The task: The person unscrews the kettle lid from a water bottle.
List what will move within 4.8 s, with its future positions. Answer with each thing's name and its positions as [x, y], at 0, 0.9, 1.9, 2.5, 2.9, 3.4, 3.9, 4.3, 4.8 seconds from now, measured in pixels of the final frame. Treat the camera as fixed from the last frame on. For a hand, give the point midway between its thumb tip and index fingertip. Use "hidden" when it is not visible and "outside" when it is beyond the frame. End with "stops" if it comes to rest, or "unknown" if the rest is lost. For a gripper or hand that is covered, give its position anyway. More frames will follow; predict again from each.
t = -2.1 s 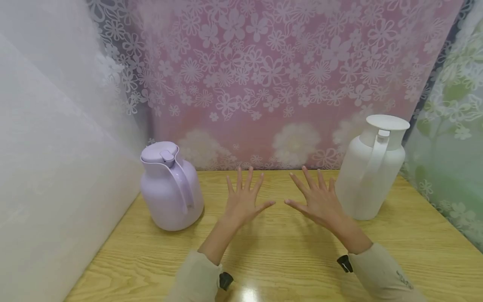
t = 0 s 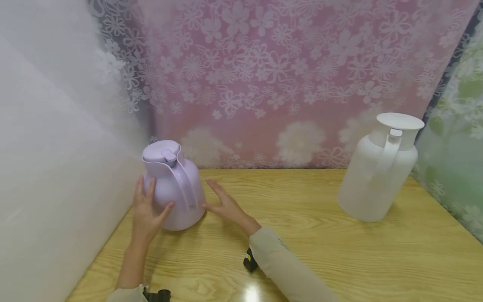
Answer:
purple kettle: [174, 191] [174, 191] [175, 192] [179, 193] [187, 194] [202, 195] [217, 196] [225, 196] [235, 199]
purple kettle lid: [162, 152] [160, 152] [162, 152] [167, 151] [178, 151] [195, 151] [211, 151] [221, 151] [233, 153]
left hand: [169, 191] [169, 192] [168, 193] [173, 193] [181, 192] [195, 193] [209, 195] [217, 195] [226, 197]
right hand: [210, 191] [206, 191] [203, 187] [207, 189] [216, 191] [231, 193] [246, 196] [254, 198] [264, 201]

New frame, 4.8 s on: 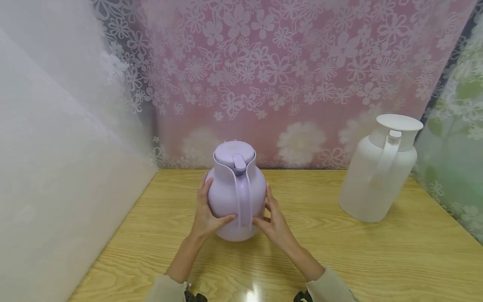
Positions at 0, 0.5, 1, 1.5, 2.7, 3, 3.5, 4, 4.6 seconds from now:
left hand: [228, 196] [233, 198] [233, 199] [232, 200] [227, 197] [225, 196] [221, 192] [229, 165] [262, 160]
right hand: [265, 200] [269, 203] [269, 204] [267, 206] [275, 199] [257, 198] [245, 202] stops

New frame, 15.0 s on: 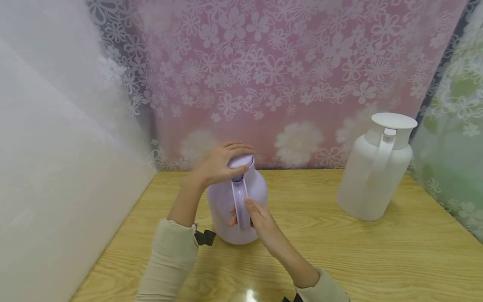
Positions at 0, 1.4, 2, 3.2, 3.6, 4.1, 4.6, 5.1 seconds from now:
left hand: [257, 158] [256, 148] [254, 148] [254, 157] [255, 156] [239, 148] [255, 158] [258, 161]

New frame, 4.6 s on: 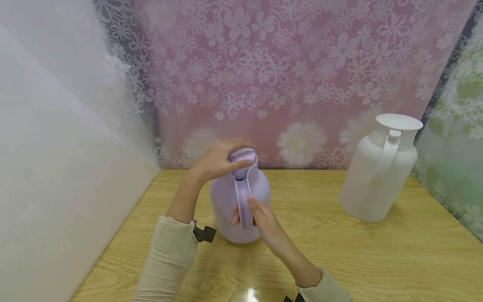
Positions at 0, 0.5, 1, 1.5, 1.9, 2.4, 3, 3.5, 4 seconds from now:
left hand: [259, 153] [262, 157] [262, 149] [259, 142] [260, 143] [244, 154] [247, 155] [242, 155] [243, 155]

